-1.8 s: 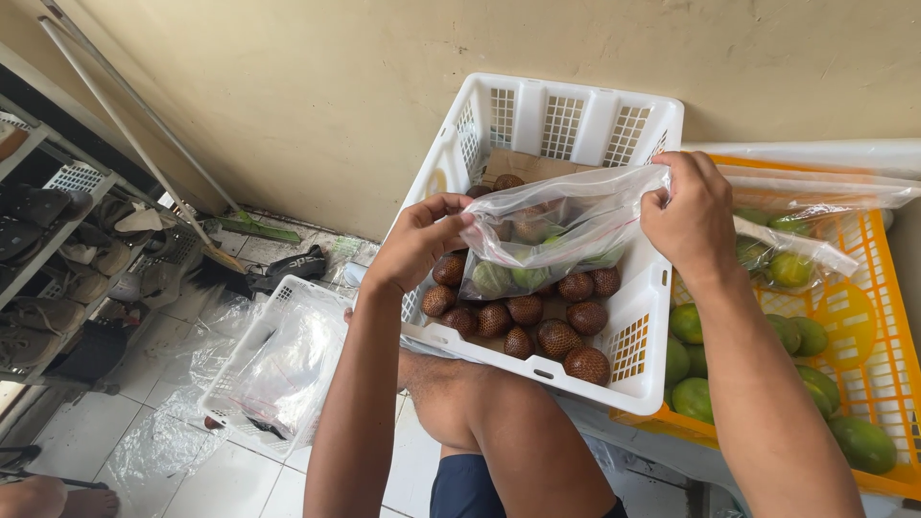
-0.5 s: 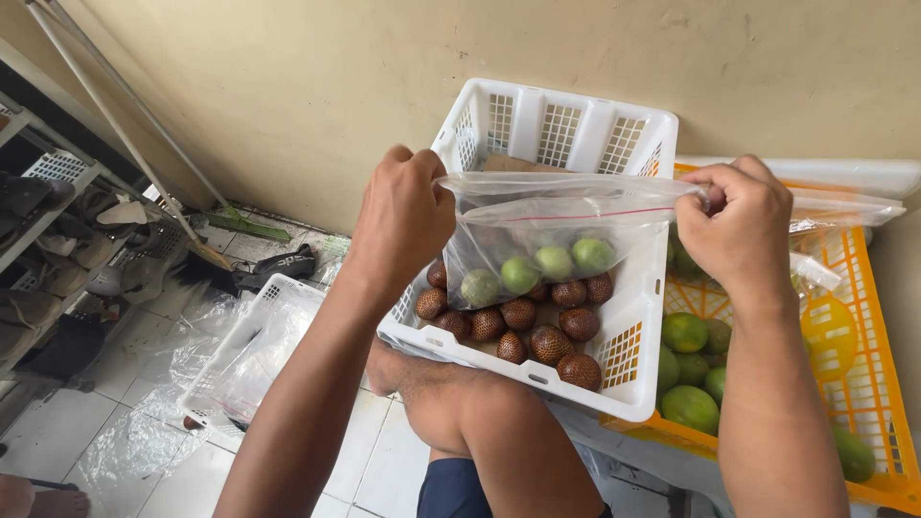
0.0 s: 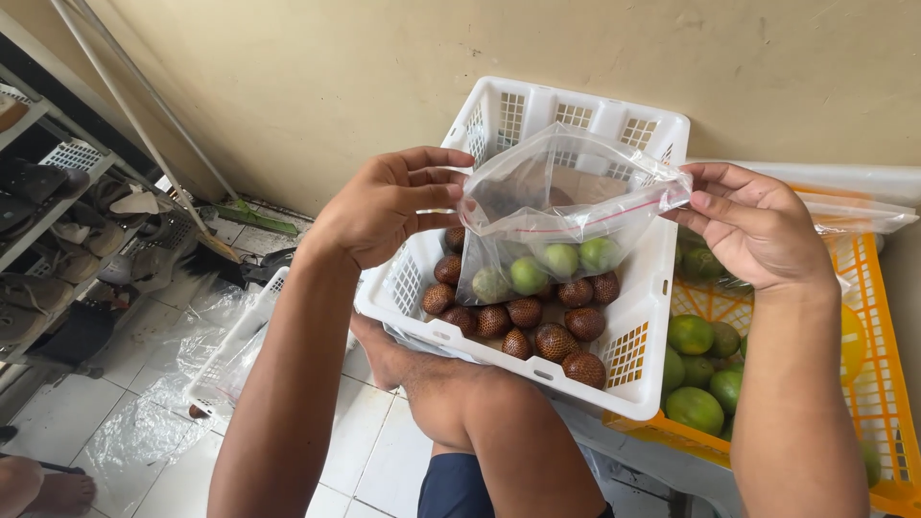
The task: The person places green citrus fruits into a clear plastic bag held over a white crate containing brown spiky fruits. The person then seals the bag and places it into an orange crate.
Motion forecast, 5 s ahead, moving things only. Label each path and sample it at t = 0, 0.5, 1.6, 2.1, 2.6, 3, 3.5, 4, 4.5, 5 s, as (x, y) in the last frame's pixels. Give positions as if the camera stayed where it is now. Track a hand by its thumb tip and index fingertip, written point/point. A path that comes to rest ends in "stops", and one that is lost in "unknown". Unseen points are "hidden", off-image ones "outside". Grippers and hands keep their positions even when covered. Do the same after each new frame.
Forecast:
clear zip bag with four green citrus fruits: (554, 220) (550, 223) (556, 209) (556, 201) (558, 208) (562, 230) (570, 241) (562, 228) (565, 224) (560, 244)
left hand: (459, 194)/(470, 166) (478, 209)/(459, 191) (418, 147)/(415, 163) (469, 154)/(466, 153) (459, 163)/(438, 159) (442, 229)/(449, 209) (487, 221)/(474, 254) (448, 230)/(458, 222) (431, 171)/(442, 190) (429, 187)/(437, 172)
right hand: (699, 200)/(682, 173) (667, 200)/(666, 175) (712, 176)/(720, 173) (691, 189)/(687, 176) (704, 186)/(709, 191) (740, 209)/(753, 221) (692, 224)/(675, 220) (695, 208)/(701, 174) (734, 189)/(728, 169) (790, 203)/(727, 180)

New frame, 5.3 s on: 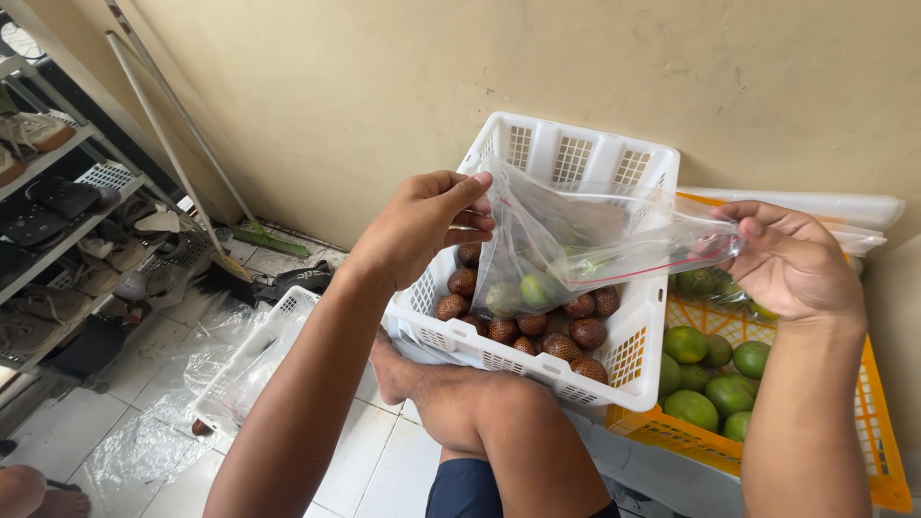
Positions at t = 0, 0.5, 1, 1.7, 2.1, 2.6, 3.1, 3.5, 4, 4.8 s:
clear zip bag with four green citrus fruits: (573, 242) (574, 250) (582, 259) (601, 254) (599, 265) (602, 256) (606, 255) (602, 234) (584, 223) (567, 194)
left hand: (484, 176)/(483, 206) (489, 192)/(477, 207) (438, 216)/(450, 227) (468, 201)/(472, 209) (468, 233)/(475, 234) (445, 199)/(477, 222) (492, 203)/(475, 199) (486, 137)/(464, 117) (457, 111)/(451, 112) (461, 120)/(448, 108)
right hand: (747, 225)/(719, 213) (736, 251)/(724, 243) (771, 222)/(776, 230) (817, 195)/(833, 209) (850, 198)/(863, 189) (859, 212)/(793, 227) (827, 222)/(831, 225) (819, 202)/(851, 203) (781, 150)/(809, 143) (701, 117)/(705, 117)

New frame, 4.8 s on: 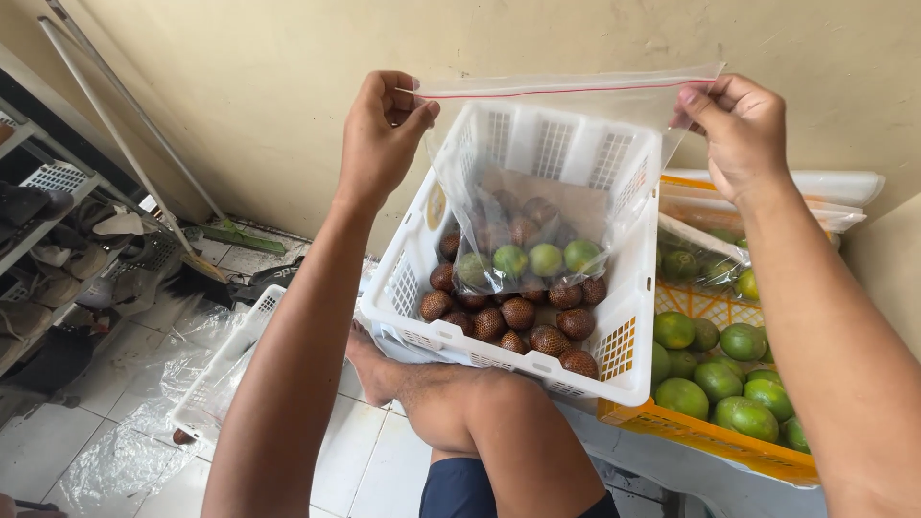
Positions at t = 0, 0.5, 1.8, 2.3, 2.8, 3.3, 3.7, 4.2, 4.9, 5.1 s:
clear zip bag with four green citrus fruits: (547, 180) (541, 175) (551, 199) (548, 222) (535, 212) (531, 225) (532, 226) (536, 223) (546, 227) (549, 226)
left hand: (431, 105)/(416, 91) (466, 229)/(453, 214) (487, 206)/(481, 209) (473, 191)/(451, 171) (443, 191)/(446, 178) (443, 210)/(440, 193) (446, 208)/(450, 205) (451, 209)/(440, 208) (473, 227)/(455, 214) (483, 235)/(473, 222)
right hand: (682, 93)/(687, 93) (589, 239)/(590, 212) (622, 183)/(630, 182) (638, 176)/(641, 174) (634, 179)/(616, 184) (613, 193)/(598, 192) (626, 189)/(611, 184) (637, 187)/(624, 182) (649, 185)/(639, 177) (650, 183)/(640, 177)

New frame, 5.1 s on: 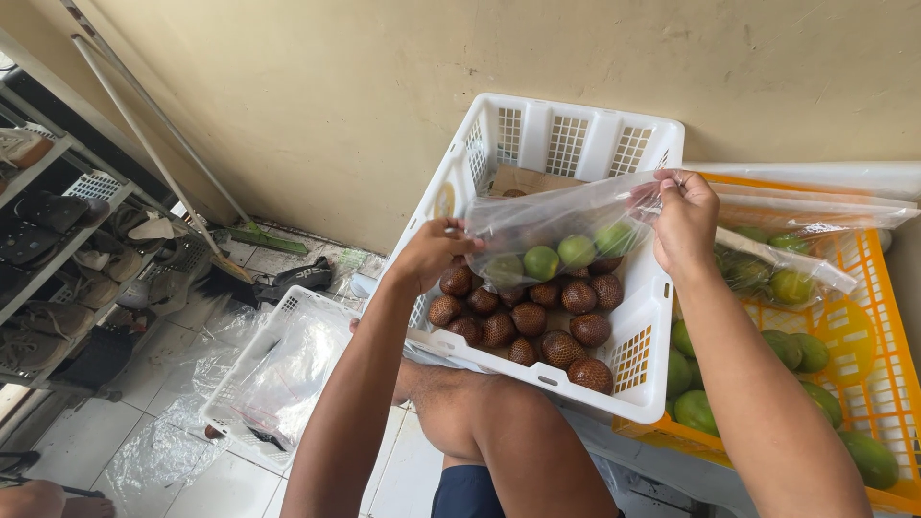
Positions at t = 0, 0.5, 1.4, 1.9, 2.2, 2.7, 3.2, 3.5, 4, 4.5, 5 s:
clear zip bag with four green citrus fruits: (557, 230) (531, 234) (542, 225) (550, 205) (548, 223) (541, 224) (540, 236) (551, 230) (562, 187) (560, 168) (574, 171)
left hand: (487, 242)/(478, 227) (447, 209)/(440, 201) (478, 270)/(448, 257) (467, 193)/(486, 191) (454, 196)/(479, 201) (450, 208)/(472, 218) (468, 213)/(477, 214) (478, 221)/(482, 221) (467, 202)/(468, 176) (448, 166)/(441, 175) (453, 160)/(459, 150)
right hand: (667, 182)/(656, 176) (620, 200)/(618, 198) (611, 203)/(605, 199) (629, 179)/(627, 178) (633, 184)/(628, 184) (628, 187)/(613, 196) (617, 191)/(610, 194) (653, 173)/(641, 166) (685, 162)/(691, 158) (693, 153)/(694, 142) (721, 149)/(726, 144)

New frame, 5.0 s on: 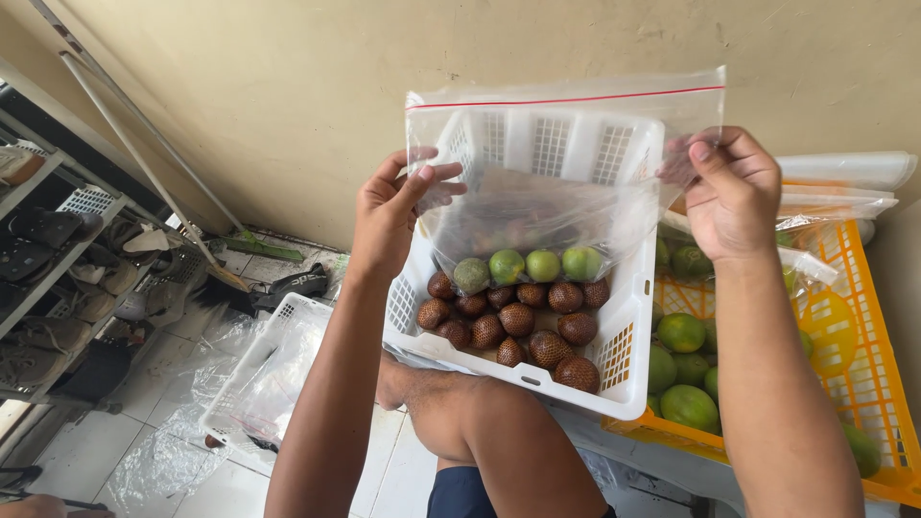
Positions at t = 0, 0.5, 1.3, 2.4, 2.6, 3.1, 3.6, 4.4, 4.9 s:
clear zip bag with four green citrus fruits: (550, 176) (559, 198) (555, 197) (553, 209) (552, 208) (550, 217) (556, 230) (548, 221) (554, 217)
left hand: (429, 169)/(435, 159) (421, 148)/(442, 163) (422, 167)/(415, 137) (423, 175)/(434, 166) (439, 188)/(434, 157) (434, 174)/(431, 173) (457, 240)/(459, 222) (427, 185)/(439, 189) (458, 214)/(457, 184)
right hand: (694, 150)/(699, 144) (766, 129)/(754, 147) (731, 146)/(751, 112) (741, 148)/(744, 139) (707, 177)/(721, 126) (693, 156)/(700, 147) (696, 155)/(703, 149) (711, 147)/(720, 137) (703, 144)/(716, 140)

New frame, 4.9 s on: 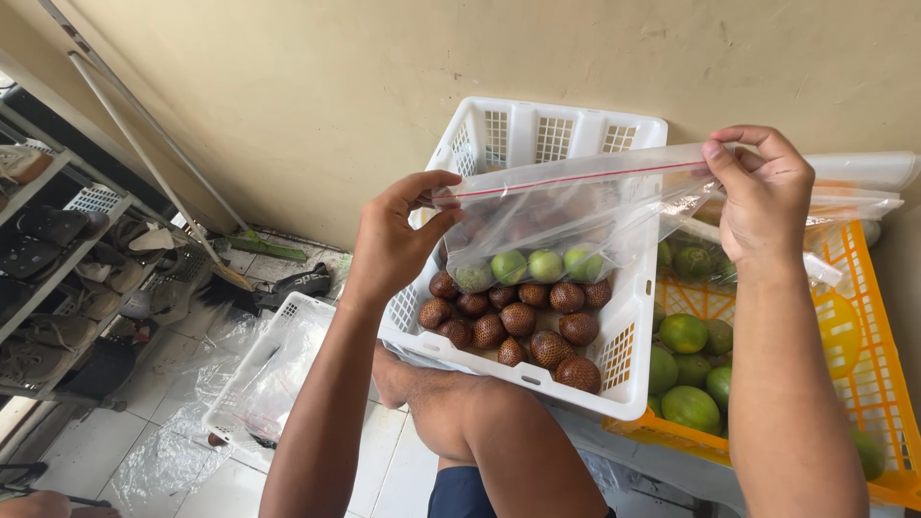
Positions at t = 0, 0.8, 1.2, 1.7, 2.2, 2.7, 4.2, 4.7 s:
clear zip bag with four green citrus fruits: (555, 216) (545, 225) (541, 226) (538, 227) (539, 228) (539, 241) (537, 251) (525, 265)
left hand: (460, 212)/(459, 183) (425, 198)/(442, 201) (443, 211)/(442, 200) (443, 217)/(444, 196) (444, 215)/(453, 205) (427, 210)/(435, 209) (458, 244)/(454, 230) (459, 255)/(460, 251)
right hand: (705, 143)/(719, 138) (680, 169)/(697, 156) (693, 170)/(707, 159) (678, 187)/(691, 156) (666, 191)/(664, 168) (677, 178)/(679, 162) (639, 192)/(657, 218) (571, 240)/(575, 244)

